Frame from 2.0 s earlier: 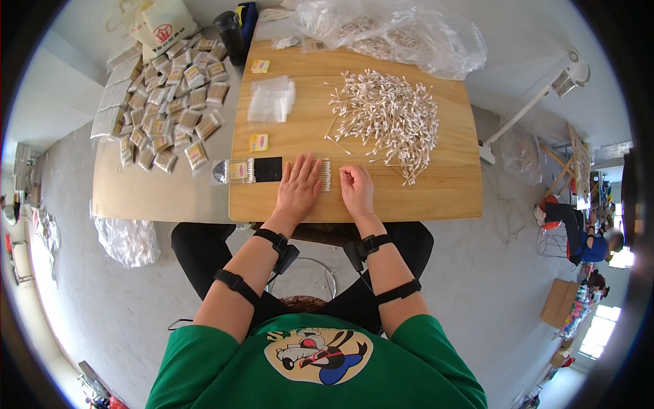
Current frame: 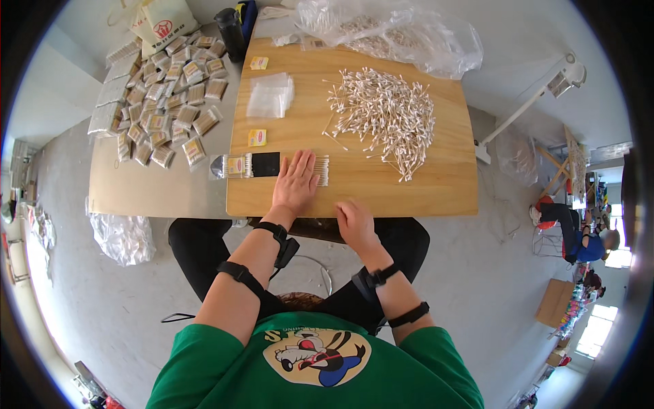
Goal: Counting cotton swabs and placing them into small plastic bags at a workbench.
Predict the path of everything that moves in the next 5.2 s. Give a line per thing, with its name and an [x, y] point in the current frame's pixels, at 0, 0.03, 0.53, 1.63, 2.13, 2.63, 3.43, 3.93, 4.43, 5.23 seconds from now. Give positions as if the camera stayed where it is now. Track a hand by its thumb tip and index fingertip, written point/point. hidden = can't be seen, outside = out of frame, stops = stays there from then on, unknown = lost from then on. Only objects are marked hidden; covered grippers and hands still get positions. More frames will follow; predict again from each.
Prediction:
row of cotton swabs: [320, 171] [320, 171] [319, 172] [319, 173] [320, 174] [320, 175] [319, 179] [317, 177] [313, 177] [266, 167]
small bunch of cotton swabs: hidden hidden hidden hidden hidden [321, 160] [326, 143] stops
left hand: [316, 178]/[311, 154] [315, 177]/[310, 154] [316, 177]/[310, 154] [316, 178]/[310, 154] [316, 178]/[311, 154] [317, 177]/[311, 154] [317, 179]/[312, 156] [317, 180]/[314, 158] [262, 159]/[254, 138] unknown
right hand: [337, 214]/[337, 211] [335, 206]/[335, 204] [332, 187]/[330, 185] [335, 183]/[330, 177] [336, 181]/[330, 173] [336, 179]/[330, 169] [337, 151]/[338, 147] [320, 186]/[323, 164] [320, 186]/[325, 162] [278, 176]/[280, 152]

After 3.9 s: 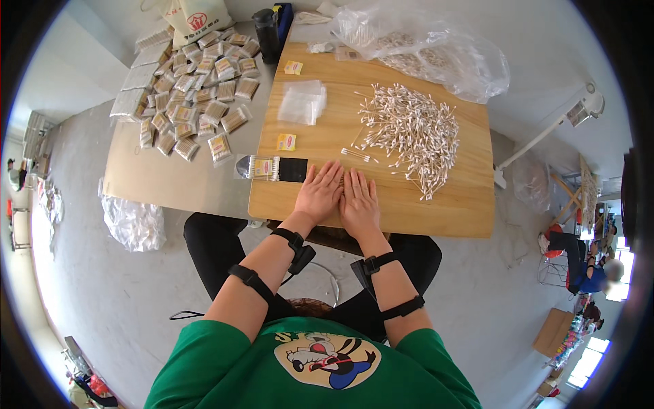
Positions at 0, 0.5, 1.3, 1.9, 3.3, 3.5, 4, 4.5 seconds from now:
row of cotton swabs: [341, 187] [337, 186] [293, 171] stops
single cotton swab: hidden hidden hidden hidden [314, 172] [331, 196] hidden hidden
left hand: [341, 189]/[340, 167] [290, 163]/[283, 141] unknown
right hand: [343, 196]/[348, 174] [343, 196]/[350, 173] [304, 181]/[307, 158] [302, 172]/[307, 153] [330, 175]/[328, 172] [349, 202]/[348, 202] [359, 203]/[361, 201] [368, 168]/[371, 166]

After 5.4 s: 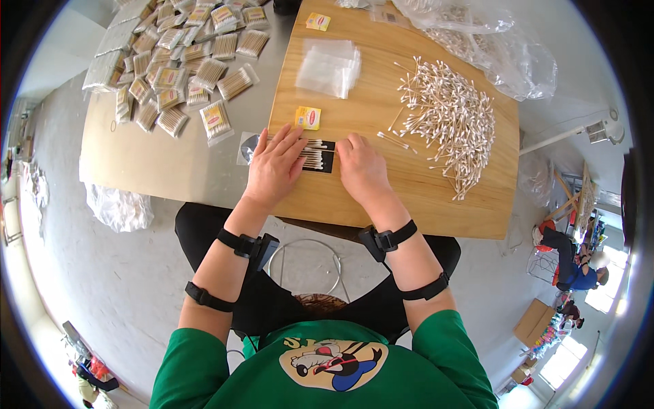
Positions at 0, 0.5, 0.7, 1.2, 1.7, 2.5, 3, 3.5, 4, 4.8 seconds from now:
row of cotton swabs: [312, 155] [311, 156] [309, 154] [309, 154] [314, 157] [314, 158] [314, 159] [315, 157] [309, 153] [288, 153]
left hand: [300, 159]/[304, 138] [300, 157]/[303, 136] [269, 144]/[267, 124] [241, 133]/[252, 114] [312, 166]/[314, 139] [304, 172]/[315, 149] [303, 173]/[314, 149] [301, 170]/[314, 147] [261, 140]/[260, 114] unknown
right hand: [344, 154]/[344, 153] [334, 148]/[335, 146] [341, 151]/[342, 145] [333, 153]/[335, 149] [332, 156]/[333, 153] [331, 157]/[330, 154] [336, 169]/[329, 157] [328, 171]/[321, 154] [311, 178]/[324, 142] [280, 182]/[297, 142]

